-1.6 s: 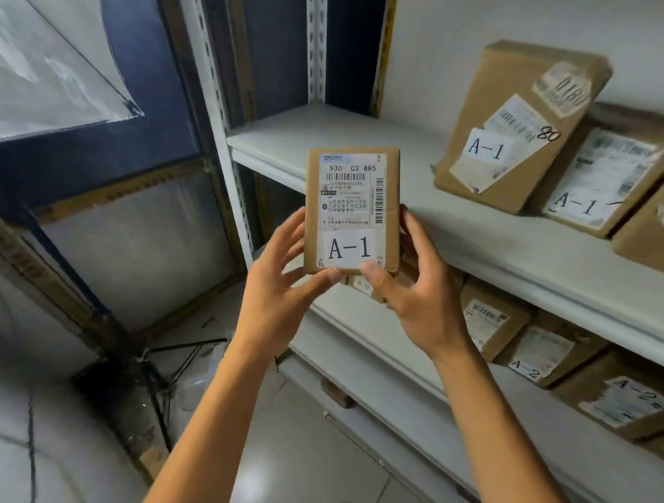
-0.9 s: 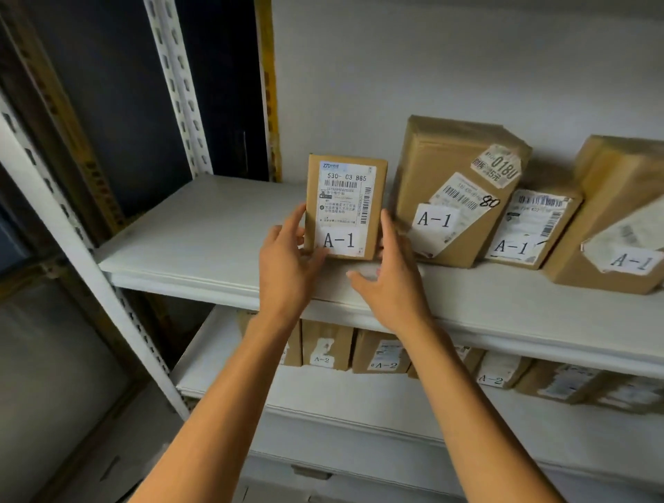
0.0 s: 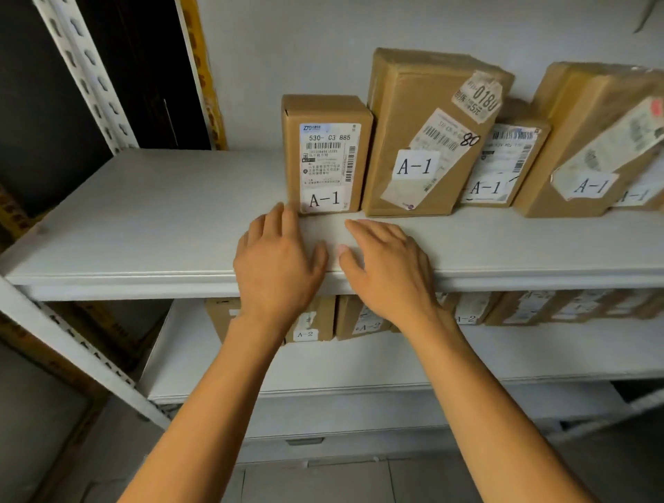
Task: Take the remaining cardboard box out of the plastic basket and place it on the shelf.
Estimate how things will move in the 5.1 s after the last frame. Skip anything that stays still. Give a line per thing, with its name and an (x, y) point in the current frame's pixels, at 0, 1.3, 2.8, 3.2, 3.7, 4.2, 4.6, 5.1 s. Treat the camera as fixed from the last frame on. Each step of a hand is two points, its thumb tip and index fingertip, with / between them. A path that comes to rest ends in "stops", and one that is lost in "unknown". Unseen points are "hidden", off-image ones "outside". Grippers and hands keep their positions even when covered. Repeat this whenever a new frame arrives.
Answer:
left hand: (323, 239)/(294, 210) outside unknown
right hand: (341, 245)/(351, 218) outside unknown

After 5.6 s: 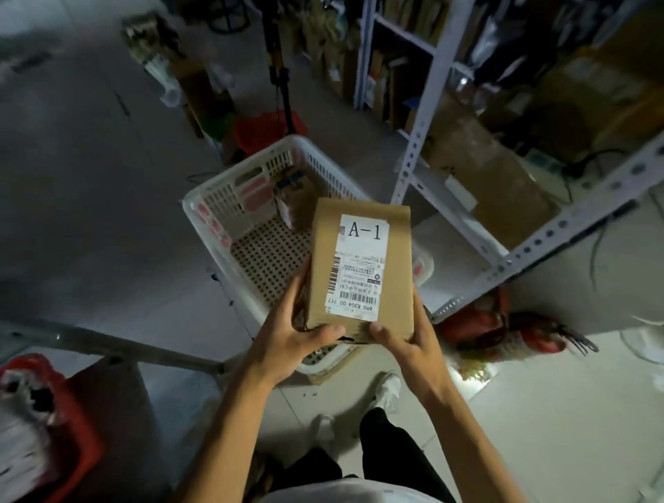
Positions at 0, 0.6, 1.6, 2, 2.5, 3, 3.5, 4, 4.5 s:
larger brown cardboard box: (361, 270) outside outside hidden hidden hidden hidden hidden hidden
left hand: (344, 329)/(315, 255) outside outside outside unknown
right hand: (369, 327)/(393, 271) outside outside unknown

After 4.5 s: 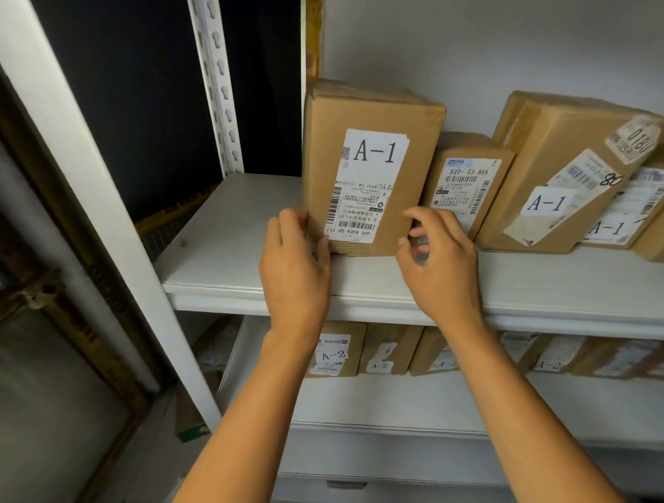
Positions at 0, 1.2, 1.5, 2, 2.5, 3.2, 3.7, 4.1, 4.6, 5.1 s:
left hand: (322, 240)/(307, 224) (397, 296)/(359, 258) (606, 365)/(576, 312) outside unknown
right hand: (407, 237)/(404, 213) (443, 296)/(453, 262) outside outside unknown

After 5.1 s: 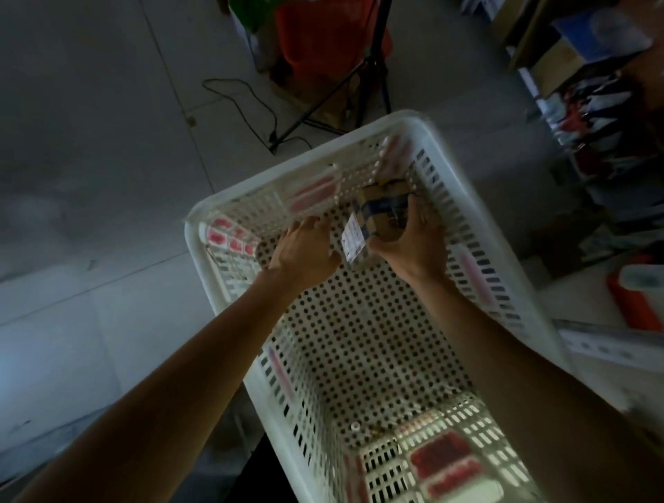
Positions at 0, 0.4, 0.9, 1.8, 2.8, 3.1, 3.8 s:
blue checkered cardboard box: (381, 218) (388, 294) outside outside hidden hidden hidden
left hand: (337, 252)/(329, 218) (372, 350)/(349, 288) outside outside unknown
right hand: (366, 240)/(413, 197) (429, 314)/(443, 274) outside outside unknown

